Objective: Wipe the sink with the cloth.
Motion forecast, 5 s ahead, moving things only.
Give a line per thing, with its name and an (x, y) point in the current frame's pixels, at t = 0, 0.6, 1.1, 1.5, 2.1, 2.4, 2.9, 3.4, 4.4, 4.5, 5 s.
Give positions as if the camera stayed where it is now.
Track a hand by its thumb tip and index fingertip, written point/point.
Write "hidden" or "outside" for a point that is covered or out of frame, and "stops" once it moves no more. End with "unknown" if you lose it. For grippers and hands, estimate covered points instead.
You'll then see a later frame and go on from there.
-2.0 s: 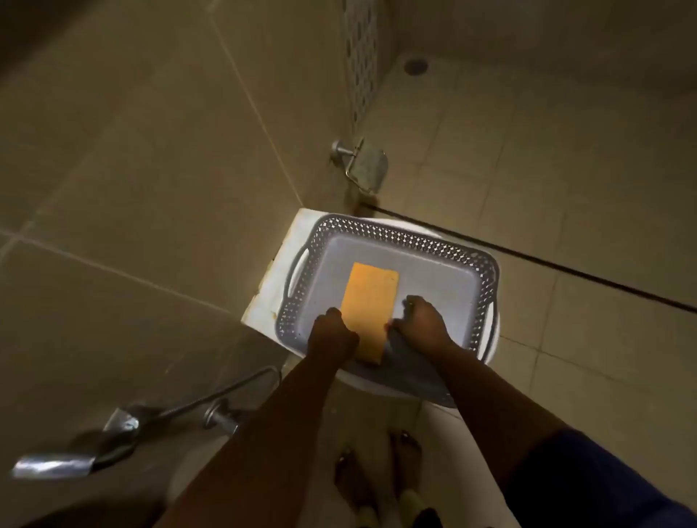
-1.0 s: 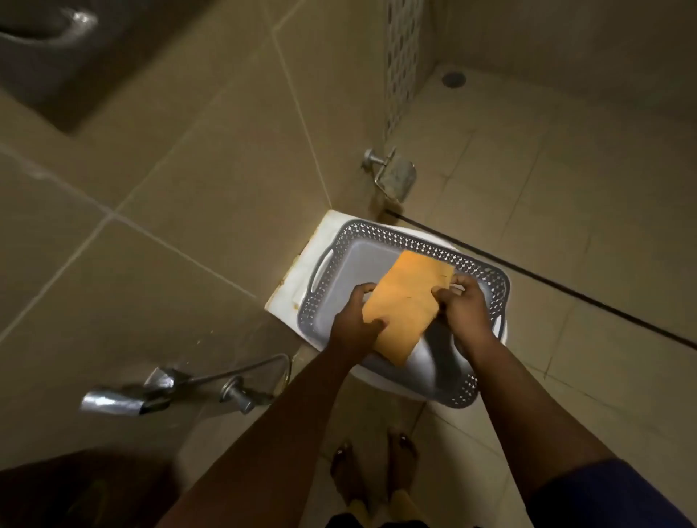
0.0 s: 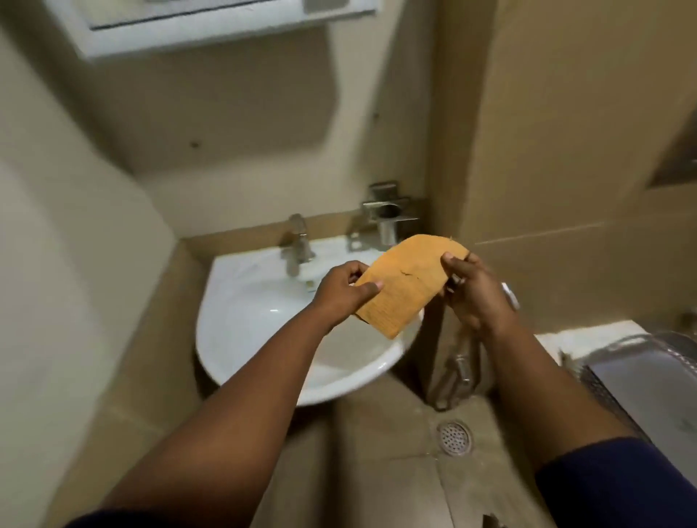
orange cloth: (407, 282) (261, 256) (249, 271) (244, 279) (246, 253) (253, 260) (273, 263) (266, 268) (289, 270) (278, 274) (297, 269)
left hand: (382, 283)/(376, 281) (248, 260)/(241, 255) (227, 259)/(228, 268) (223, 264)/(219, 261) (217, 285)/(217, 283) (214, 284)/(210, 277) (216, 293)/(212, 274) (215, 285)/(216, 270) (228, 285)/(227, 269) (229, 286)/(226, 271) (237, 281)/(226, 269)
right hand: (442, 256)/(442, 247) (264, 231)/(273, 216) (246, 263)/(250, 238) (252, 261)/(256, 256) (248, 267)/(243, 262) (248, 276)/(246, 264) (240, 274)/(243, 255) (240, 278)/(241, 262) (266, 276)/(270, 253) (255, 282)/(255, 260) (274, 276)/(279, 252)

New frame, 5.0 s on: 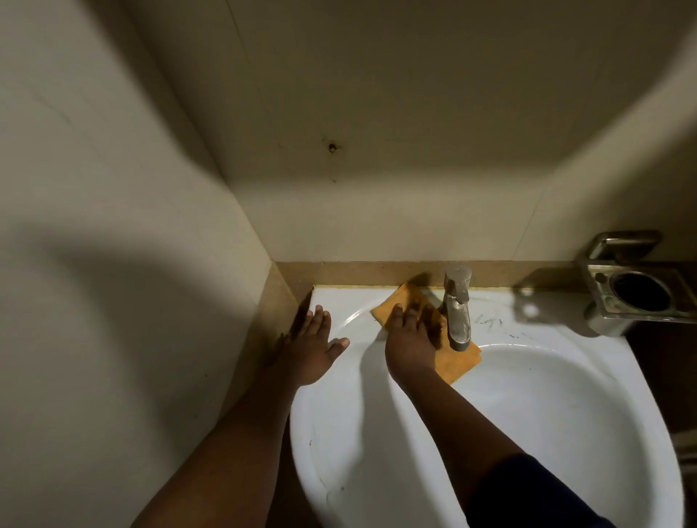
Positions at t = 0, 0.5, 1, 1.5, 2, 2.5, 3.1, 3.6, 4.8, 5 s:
orange cloth: (430, 333) (400, 325) (319, 384) (312, 448) (325, 483) (339, 506) outside outside outside outside
left hand: (344, 337)/(327, 309) (338, 333)/(325, 312) (328, 321)/(323, 312) (329, 343)/(324, 321) (317, 392)/(313, 361) (312, 433)/(311, 401) (317, 463)/(317, 423) (323, 474)/(323, 438) outside/(377, 487) outside/(385, 492)
right hand: (396, 337)/(404, 299) (379, 334)/(380, 298) (312, 399)/(294, 372) (322, 469)/(287, 438) (337, 500)/(300, 466) outside/(305, 491) outside outside outside outside

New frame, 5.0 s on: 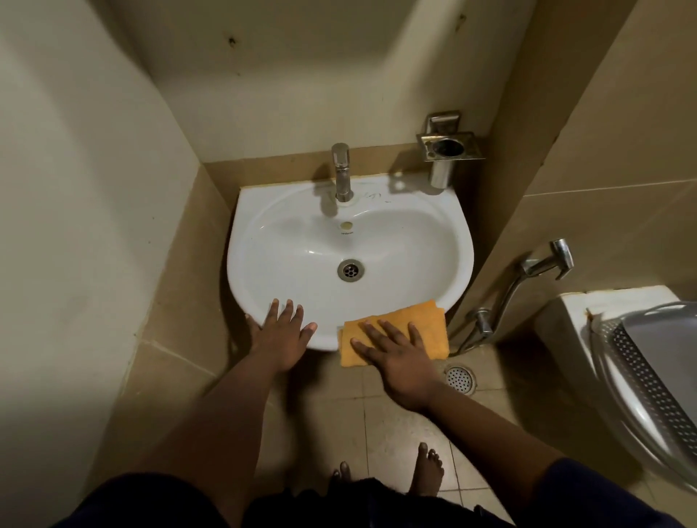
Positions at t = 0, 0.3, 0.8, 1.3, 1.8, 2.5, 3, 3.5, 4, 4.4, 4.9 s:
orange cloth: (395, 333) (402, 329) (416, 321) (431, 313) (463, 269) (457, 261) (456, 268) (454, 263) (450, 239) (445, 224) (446, 227)
left hand: (312, 323)/(300, 303) (321, 326)/(309, 308) (337, 319)/(322, 303) (353, 318)/(336, 302) (362, 317)/(348, 302) (377, 316)/(360, 298) (413, 314)/(382, 291) (456, 311)/(429, 278) (461, 306)/(435, 275) (457, 303)/(436, 299) (452, 303)/(436, 298)
right hand: (380, 362)/(350, 332) (399, 359)/(369, 339) (395, 340)/(378, 335) (397, 357)/(389, 332) (446, 287)/(434, 282) (449, 273)/(442, 261) (450, 280)/(442, 275) (453, 270)/(446, 267) (453, 247)/(442, 243) (451, 235)/(438, 228) (453, 235)/(441, 233)

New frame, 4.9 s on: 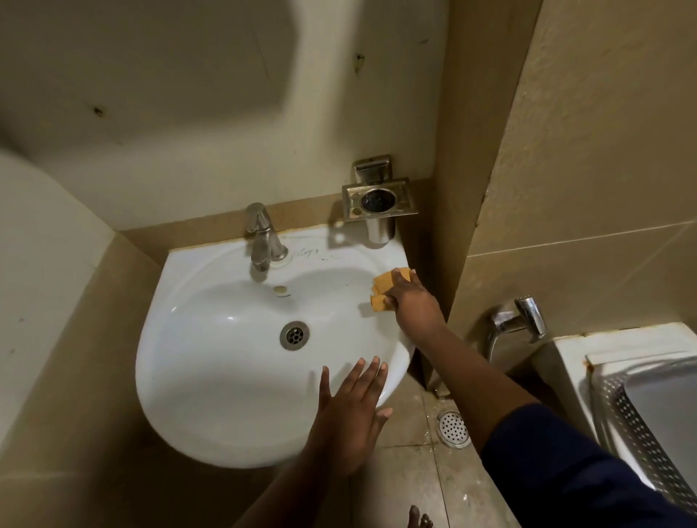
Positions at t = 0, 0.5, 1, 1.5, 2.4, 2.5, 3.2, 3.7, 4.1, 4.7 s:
orange cloth: (390, 287) (391, 290) (381, 274) (379, 272) (376, 259) (364, 253) (366, 264) (337, 256) (342, 253) (330, 243)
left hand: (383, 399)/(375, 383) (375, 382)/(370, 370) (405, 364)/(386, 342) (411, 355)/(391, 314) (397, 298)/(371, 265) (392, 294)/(369, 259) (317, 305)/(301, 266) (303, 301)/(286, 263) (300, 302)/(283, 259) (306, 307)/(283, 260)
right hand: (396, 299)/(386, 294) (393, 298)/(385, 297) (386, 281)/(375, 277) (384, 276)/(377, 272) (373, 262)/(367, 258) (373, 257)/(368, 255) (342, 275)/(330, 262) (311, 269)/(301, 248) (317, 258)/(316, 237) (310, 247)/(299, 229)

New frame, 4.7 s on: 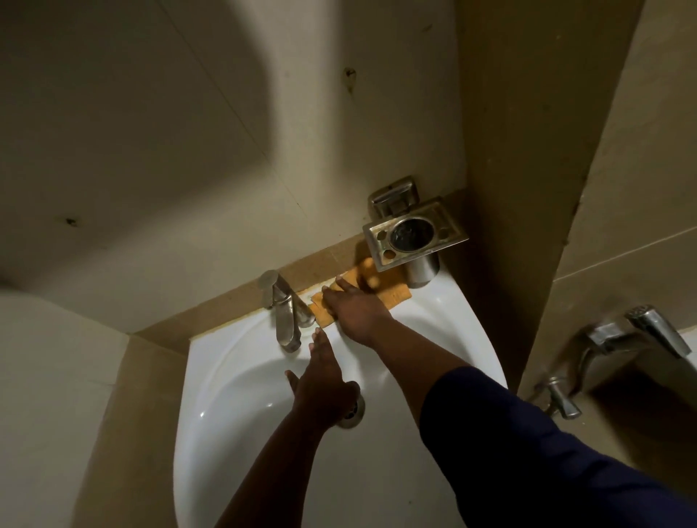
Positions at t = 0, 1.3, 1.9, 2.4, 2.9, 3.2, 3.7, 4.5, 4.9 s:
orange cloth: (364, 291) (441, 301) (417, 296) (440, 323) (487, 427) (487, 367) (494, 393) (491, 465) outside
left hand: (354, 378)/(314, 327) (356, 378)/(320, 327) (355, 379)/(321, 325) (353, 381)/(320, 325) (358, 380)/(323, 328) (417, 432)/(385, 382) (448, 463)/(444, 424) outside outside
right hand: (342, 303)/(324, 284) (429, 307)/(414, 289) (435, 301)/(418, 291) (459, 337)/(445, 297) (464, 461)/(454, 450) (452, 402)/(441, 378) (444, 444)/(445, 425) (426, 505)/(427, 489) outside

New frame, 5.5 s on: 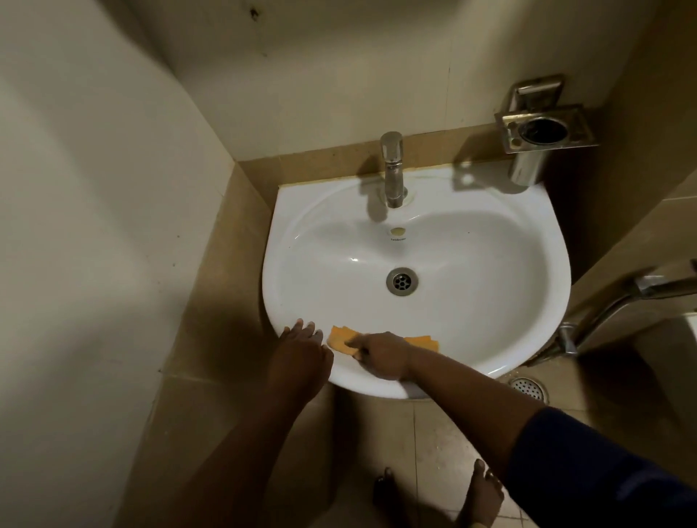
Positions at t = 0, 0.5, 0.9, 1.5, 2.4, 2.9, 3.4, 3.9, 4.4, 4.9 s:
orange cloth: (381, 344) (347, 318) (355, 326) (290, 251) (294, 254) (320, 286) (317, 291) (344, 303) (399, 345) (520, 286)
left hand: (327, 341)/(322, 323) (311, 376)/(305, 346) (311, 315)/(299, 287) (295, 340)/(281, 300) (299, 288)/(283, 287) (299, 273)/(280, 262) (305, 254)/(288, 248) (311, 252)/(289, 241) (316, 271)/(292, 262) (325, 304)/(304, 288)
right hand: (358, 351)/(347, 340) (322, 323)/(310, 310) (329, 335)/(314, 325) (299, 249)/(296, 237) (304, 253)/(304, 247) (313, 262)/(316, 251) (307, 247)/(309, 249) (351, 279)/(355, 269) (404, 329)/(398, 335) (479, 299)/(471, 289)

